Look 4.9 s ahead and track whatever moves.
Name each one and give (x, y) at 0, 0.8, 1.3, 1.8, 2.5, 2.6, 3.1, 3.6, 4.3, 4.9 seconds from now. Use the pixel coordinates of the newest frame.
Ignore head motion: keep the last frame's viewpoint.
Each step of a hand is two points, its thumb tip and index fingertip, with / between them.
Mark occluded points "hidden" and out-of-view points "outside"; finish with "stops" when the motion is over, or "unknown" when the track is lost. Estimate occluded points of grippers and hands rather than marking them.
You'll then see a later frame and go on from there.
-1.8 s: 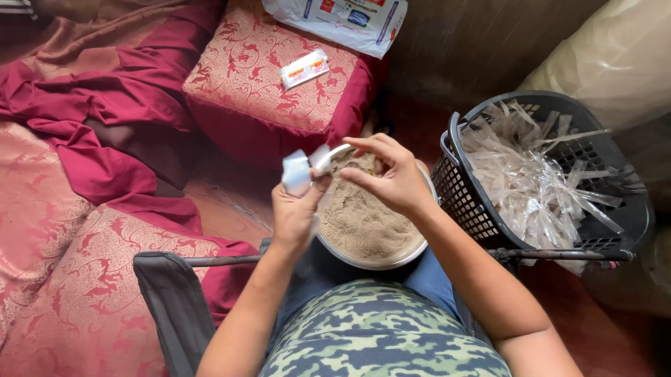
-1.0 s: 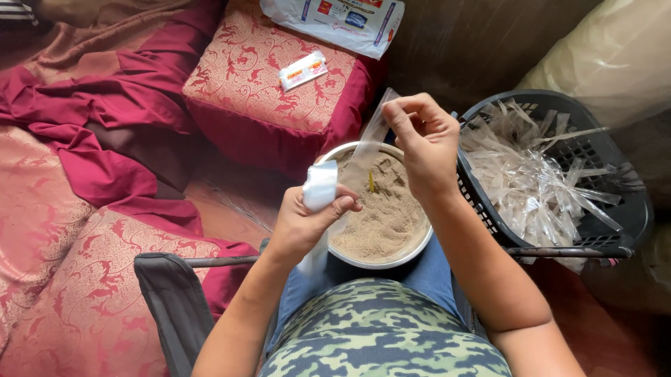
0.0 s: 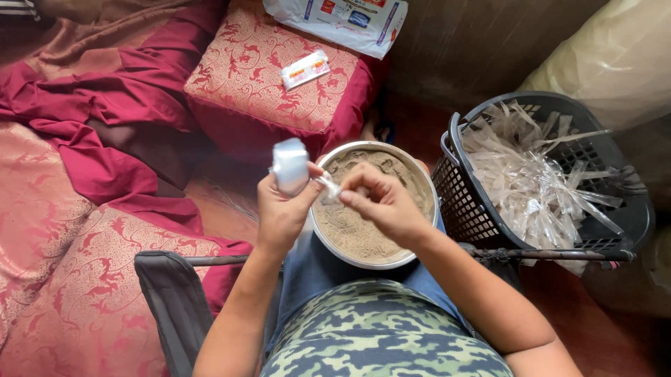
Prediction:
bundle of plastic sleeves: (290, 168) (289, 184) (322, 183) (310, 182) (293, 181) (285, 181) (284, 183) (283, 181) (287, 177) (314, 174)
small yellow spoon: (372, 182) (372, 182) (372, 182) (372, 182) (372, 182) (372, 182) (360, 162) (365, 143) (371, 176) (371, 176)
clear plastic sleeve: (329, 188) (425, 155) hidden hidden hidden hidden hidden hidden hidden hidden
clear plastic sleeve: hidden hidden hidden (337, 223) (339, 180) (329, 175) (325, 177) (325, 172) (316, 162) (339, 172)
left hand: (331, 177)/(324, 172) (301, 176)/(315, 182) (359, 194)/(350, 201) (339, 186)/(343, 194) (328, 187)/(324, 185) (319, 185)/(314, 183) (315, 186)/(311, 183) (314, 183)/(310, 180) (323, 176)/(316, 175) (365, 186)/(358, 173)
right hand: (339, 197)/(336, 191) (476, 118)/(479, 127) (347, 190)/(358, 174) (340, 225)/(346, 227) (368, 172)/(357, 163) (371, 169)/(369, 150) (372, 143)/(369, 138) (379, 127)/(379, 121) (352, 175)/(356, 153) (337, 177)/(339, 169)

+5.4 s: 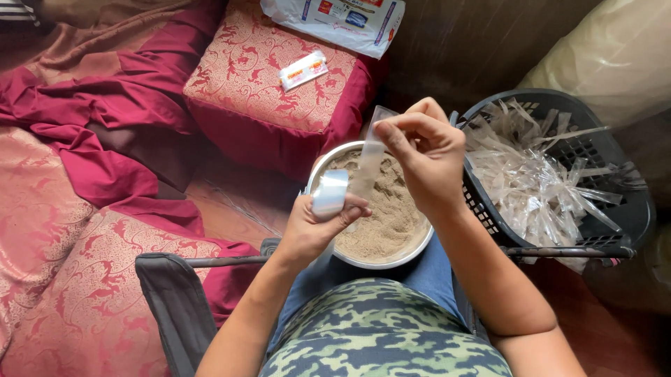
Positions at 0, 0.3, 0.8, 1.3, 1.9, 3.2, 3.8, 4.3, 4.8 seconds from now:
bundle of plastic sleeves: (329, 195) (282, 163) (312, 184) (289, 170) (292, 188) (305, 185) (306, 183) (288, 182) (284, 184)
small yellow spoon: (369, 176) (369, 176) (369, 176) (369, 176) (369, 176) hidden hidden (371, 184) (377, 160)
clear plastic sleeve: (368, 162) (328, 177) (347, 201) (327, 189) (440, 155) hidden hidden hidden hidden
clear plastic sleeve: hidden hidden hidden hidden hidden (345, 187) (348, 186) (334, 178) (325, 177)
left hand: (368, 213)/(369, 205) (319, 160)/(325, 150) (352, 202)/(349, 198) (327, 177)/(322, 174) (300, 178)/(320, 188) (332, 193)/(329, 200) (333, 186)/(336, 201) (322, 189)/(318, 186) (319, 189)/(314, 186)
right hand: (375, 125)/(375, 124) (330, 197)/(329, 200) (342, 188)/(333, 185) (337, 195)/(340, 182) (497, 113)/(506, 133) (361, 168)/(362, 179) (364, 167)/(364, 185) (364, 172)/(361, 154) (389, 139)/(387, 136)

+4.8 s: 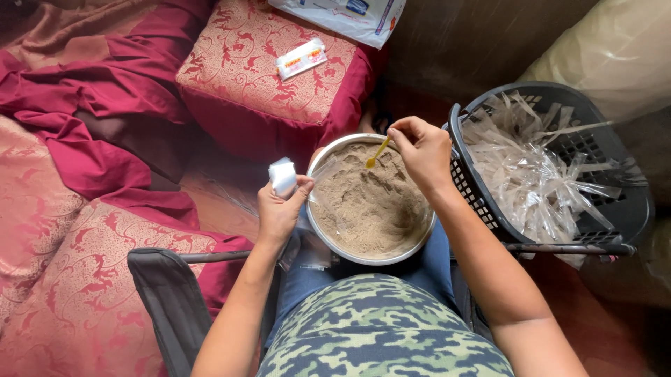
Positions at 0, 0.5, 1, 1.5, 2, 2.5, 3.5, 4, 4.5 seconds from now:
bundle of plastic sleeves: (282, 177) (287, 175) (292, 169) (315, 170) (317, 167) (334, 192) (296, 164) (327, 177) (307, 181)
small yellow spoon: (377, 153) (377, 139) (374, 141) hidden hidden hidden hidden hidden (373, 178)
clear plastic sleeve: (324, 171) (330, 167) (324, 157) (341, 162) (344, 169) (370, 165) (340, 184) (371, 171) (503, 123)
left hand: (317, 182)/(312, 179) (321, 181)/(317, 177) (320, 173)/(315, 170) (355, 181)/(345, 173) (362, 180)/(360, 176) (373, 212)/(373, 207) (342, 180)/(332, 173) (360, 200)/(344, 192) (315, 180)/(327, 194)
right hand: (390, 132)/(388, 129) (395, 120)/(394, 114) (390, 125)/(382, 130) (332, 157)/(339, 160) (335, 162)/(342, 169) (376, 115)/(378, 124) (350, 178)/(346, 179) (386, 138)/(380, 142) (540, 77)/(552, 101)

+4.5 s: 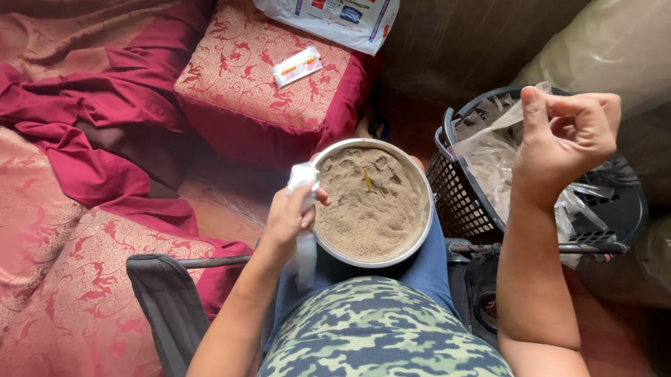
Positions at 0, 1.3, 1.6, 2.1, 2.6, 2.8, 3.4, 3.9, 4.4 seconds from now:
bundle of plastic sleeves: (303, 186) (296, 180) (291, 179) (276, 184) (280, 179) (285, 175) (295, 173) (309, 172) (326, 201)
small yellow spoon: (368, 179) (368, 179) (368, 179) (359, 156) (366, 140) (348, 150) (364, 175) stops
clear plastic sleeve: hidden (347, 182) (333, 179) (323, 179) (326, 171) (324, 171) (320, 166) (335, 158) (364, 165)
left hand: (312, 185)/(324, 198) (328, 179)/(331, 197) (326, 186)/(320, 189) (313, 188)/(307, 186) (316, 183)/(309, 180) (322, 177)/(315, 174) (332, 174)/(322, 172) (345, 189)/(339, 178) (352, 222)/(351, 213)
right hand: (527, 82)/(539, 105) (364, 158)/(372, 187) (364, 170)/(357, 156) (368, 137)/(366, 133) (380, 123)/(380, 117) (358, 134)/(358, 126) (343, 169)/(346, 149) (331, 164)/(334, 164) (369, 129)/(373, 128)

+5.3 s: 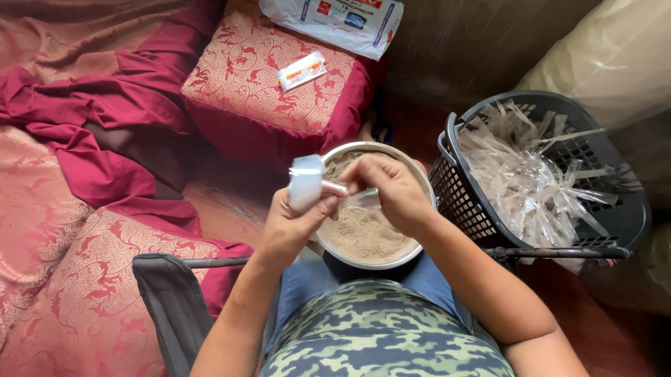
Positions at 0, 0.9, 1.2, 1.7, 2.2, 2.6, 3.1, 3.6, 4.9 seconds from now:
bundle of plastic sleeves: (305, 183) (313, 195) (301, 189) (323, 187) (318, 190) (298, 182) (286, 184) (285, 182) (313, 182)
small yellow spoon: (366, 177) (366, 177) (366, 177) (366, 177) (366, 177) (366, 177) (372, 168) (369, 154) hidden
clear plastic sleeve: (351, 196) (371, 177) (473, 143) hidden hidden hidden hidden hidden hidden
clear plastic sleeve: hidden hidden hidden hidden (344, 193) (344, 182) (326, 171) (328, 175) (343, 173)
left hand: (335, 195)/(339, 194) (346, 218)/(344, 209) (309, 187)/(325, 200) (373, 197)/(361, 194) (350, 202)/(346, 198) (333, 183)/(333, 193) (318, 186)/(314, 185) (319, 187)/(314, 184) (358, 199)/(341, 187)
right hand: (359, 158)/(343, 179) (404, 136)/(400, 136) (511, 100)/(518, 117) (336, 186)/(337, 183) (349, 181)/(352, 181) (359, 166)/(360, 178) (379, 153)/(375, 146) (384, 138)/(381, 132) (340, 160)/(345, 158)

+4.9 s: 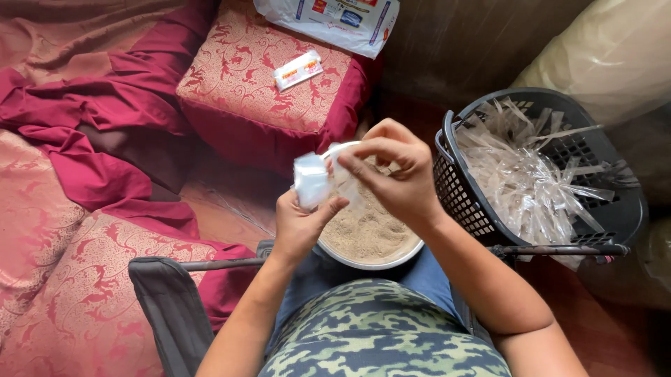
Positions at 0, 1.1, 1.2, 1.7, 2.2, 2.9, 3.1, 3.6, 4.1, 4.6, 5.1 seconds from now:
bundle of plastic sleeves: (311, 180) (274, 160) (270, 164) (300, 177) (308, 182) (306, 182) (324, 186) (320, 187) (305, 182) (290, 179) (290, 180)
small yellow spoon: hidden (365, 169) (365, 169) (365, 169) (365, 169) (365, 169) (365, 169) (365, 169) (365, 169) (369, 166) (369, 155)
clear plastic sleeve: (342, 171) (326, 166) (313, 191) (342, 193) (354, 175) hidden hidden hidden hidden hidden hidden
clear plastic sleeve: hidden hidden hidden hidden hidden hidden hidden (345, 217) (350, 186) (332, 175) (334, 175)
left hand: (357, 197)/(340, 185) (315, 153)/(316, 150) (306, 161)/(310, 157) (345, 197)/(334, 189) (348, 196)/(338, 190) (334, 191)/(334, 200) (366, 202)/(359, 199) (353, 211)/(353, 199) (339, 191)/(337, 200) (321, 184)/(317, 184) (323, 186)/(319, 184)
right hand: (338, 158)/(344, 156) (321, 208)/(322, 211) (320, 211)/(320, 212) (343, 187)/(342, 188) (360, 161)/(357, 164) (460, 110)/(481, 97) (342, 195)/(349, 183) (349, 214)/(352, 213) (366, 169)/(364, 180) (370, 152)/(368, 147) (381, 137)/(379, 132)

